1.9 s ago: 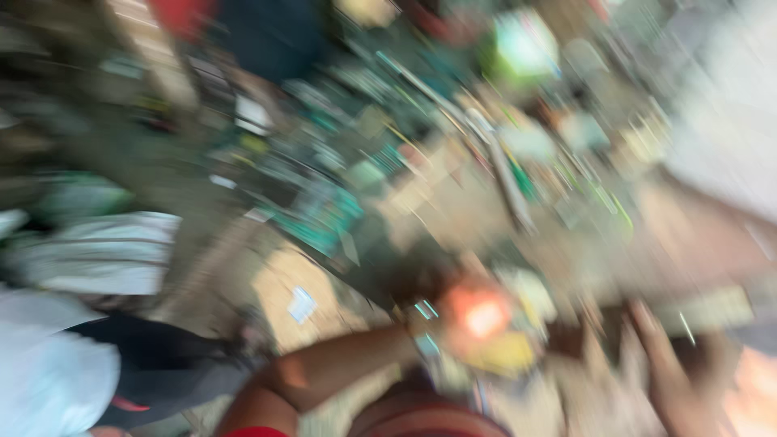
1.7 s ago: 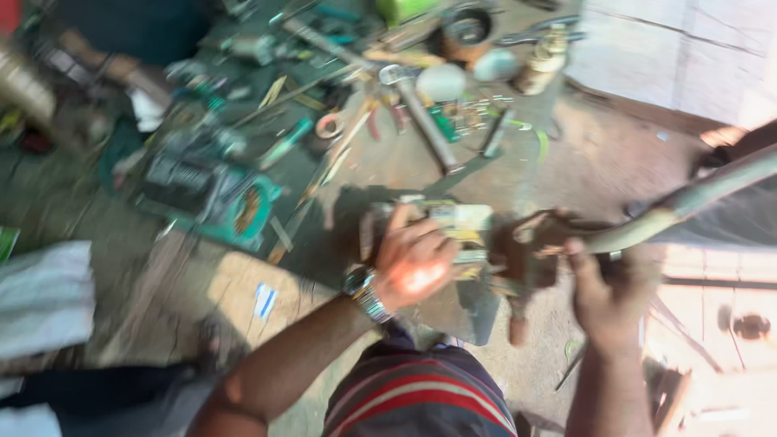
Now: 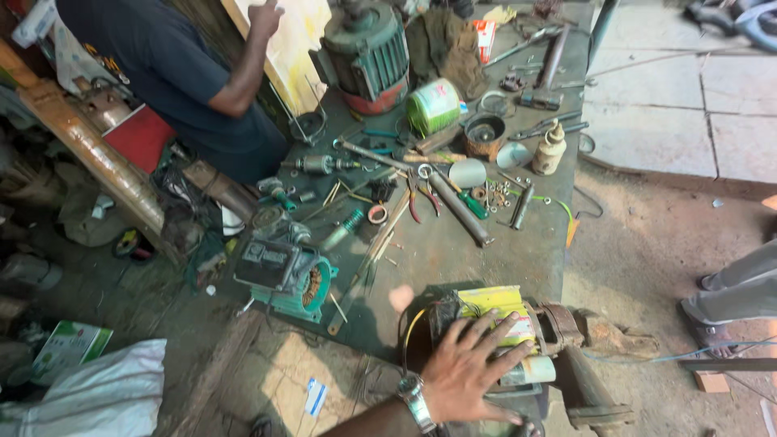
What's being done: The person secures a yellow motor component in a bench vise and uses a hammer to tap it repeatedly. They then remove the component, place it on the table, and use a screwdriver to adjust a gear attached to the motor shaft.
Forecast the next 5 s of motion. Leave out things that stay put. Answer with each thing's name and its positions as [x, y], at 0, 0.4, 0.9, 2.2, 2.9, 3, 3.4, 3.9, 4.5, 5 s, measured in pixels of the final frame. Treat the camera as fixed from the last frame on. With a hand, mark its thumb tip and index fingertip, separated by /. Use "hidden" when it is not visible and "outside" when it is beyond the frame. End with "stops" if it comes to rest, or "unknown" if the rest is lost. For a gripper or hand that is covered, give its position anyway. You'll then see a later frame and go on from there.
small steel spanner: hidden outside outside [582, 314] [574, 313] [575, 306] [605, 356] [601, 368] [603, 375] [596, 372]
left hand: [514, 416]/[525, 340] [501, 352]/[480, 300] [500, 333]/[490, 320] [504, 323]/[478, 324] [509, 312]/[481, 282] [510, 309]/[481, 285] [509, 311]/[480, 288] stops
right hand: [583, 409]/[586, 397] outside outside [577, 310]/[558, 286] [560, 300]/[552, 296] [561, 299]/[553, 299] [632, 371]/[615, 384] [625, 389]/[602, 351] [630, 412]/[597, 392] [601, 385]/[597, 381]

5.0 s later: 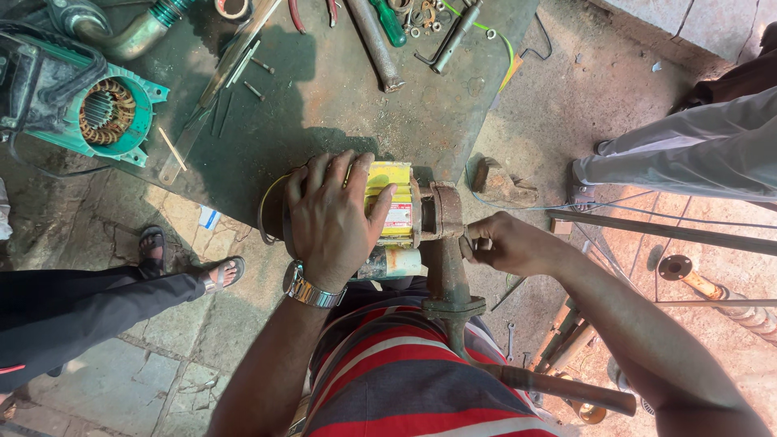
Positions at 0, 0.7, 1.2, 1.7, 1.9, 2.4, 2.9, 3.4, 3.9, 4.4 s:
yellow motor pump with rusty pipe: [391, 211] [388, 209] [389, 210] [388, 209] [390, 209] [385, 208] [377, 211] [377, 205] stops
small steel spanner: [471, 245] [482, 224] [476, 236] [473, 240] [473, 239] [465, 256] [452, 244] [454, 204] [454, 227] [453, 239]
left hand: [391, 189]/[363, 156] [391, 186]/[363, 152] [390, 188]/[363, 153] [391, 188]/[364, 154] [391, 188]/[363, 153] [384, 192]/[361, 155] [374, 188]/[352, 154] stops
right hand: [471, 257]/[469, 253] [500, 232]/[495, 215] [503, 257]/[499, 245] [481, 256]/[487, 258] [483, 261]/[485, 257] [466, 270]/[463, 276] [455, 269]/[449, 267] [464, 205]/[471, 197] [465, 255]/[466, 242] [452, 256]/[451, 254]

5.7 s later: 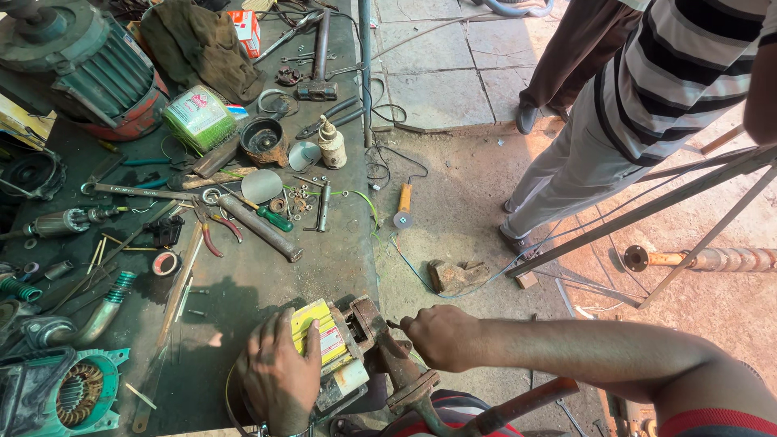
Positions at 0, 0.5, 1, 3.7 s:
yellow motor pump with rusty pipe: [323, 342] [325, 341] [325, 341] [319, 317]
small steel spanner: [398, 325] [405, 334] [388, 296] hidden
left hand: [314, 323]/[285, 311] [316, 325]/[286, 313] [316, 325]/[286, 312] [320, 296]/[308, 277]
right hand: [420, 340]/[415, 327] [413, 350]/[412, 353] [391, 291]/[393, 282] [378, 361]/[378, 349]

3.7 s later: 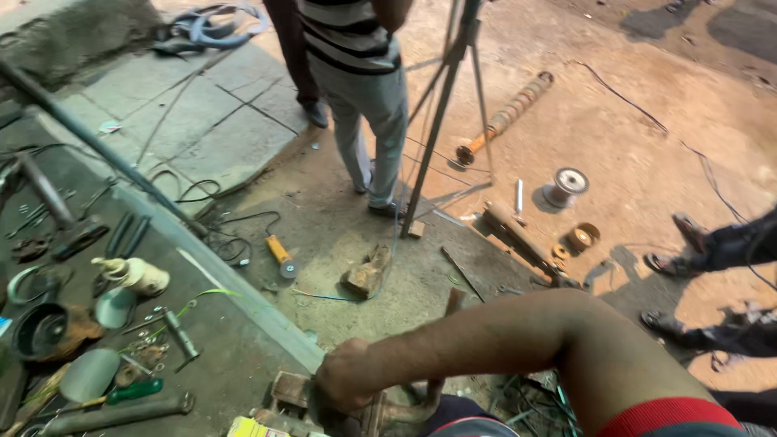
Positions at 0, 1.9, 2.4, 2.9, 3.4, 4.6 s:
yellow motor pump with rusty pipe: [267, 427] hidden hidden outside outside [288, 436]
small steel spanner: hidden hidden [288, 351] [314, 365] [313, 320] [309, 287]
right hand: [346, 408]/[339, 398] [274, 366]/[277, 349] [285, 379]/[276, 360] [327, 371]/[315, 373] [311, 316]/[301, 314] [317, 296]/[308, 300]

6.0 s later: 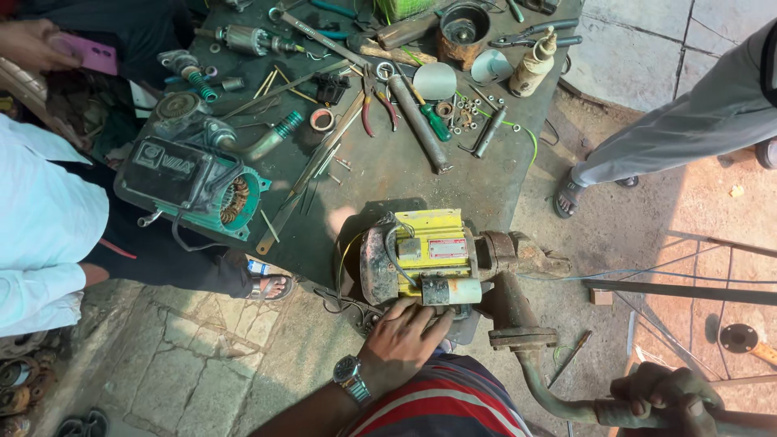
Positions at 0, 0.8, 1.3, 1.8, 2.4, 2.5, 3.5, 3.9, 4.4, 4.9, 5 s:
yellow motor pump with rusty pipe: [437, 255] [439, 264] [398, 227] [392, 229] [385, 232] [389, 232] [367, 194] [366, 196] [366, 202] [403, 231] [400, 232]
left hand: [435, 334]/[446, 312] [447, 265]/[438, 242] [399, 226]/[387, 206] [384, 224]/[374, 213] [382, 220]/[370, 213] [384, 220]/[372, 212] [385, 136]/[365, 136] [381, 137]/[360, 138] [370, 150]/[354, 142] [406, 222]/[391, 207] [406, 223]/[388, 209]
right hand: [696, 399]/[662, 398] [629, 88]/[628, 111] unknown

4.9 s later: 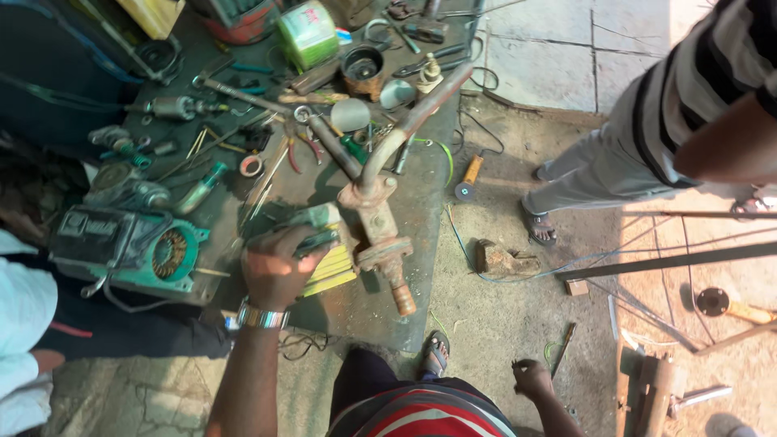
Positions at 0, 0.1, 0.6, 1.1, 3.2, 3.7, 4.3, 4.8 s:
small steel spanner: hidden hidden [355, 171] [375, 130] [319, 175] stops
long-handled sledgehammer: hidden hidden hidden hidden [578, 111] [594, 369] [496, 346] [480, 333]
left hand: [331, 244]/[315, 233] [332, 245]/[312, 234] [344, 256]/[331, 246] [349, 260]/[335, 249] [348, 253]/[328, 247] [347, 251]/[336, 239] [344, 250]/[335, 237] [334, 253]/[330, 231]
right hand: [500, 351]/[503, 351] [496, 312]/[498, 312] [362, 180]/[357, 177] [403, 134]/[396, 134] [604, 166]/[623, 117] [588, 377]/[604, 320] [496, 368]/[507, 324] [432, 331]/[429, 312]

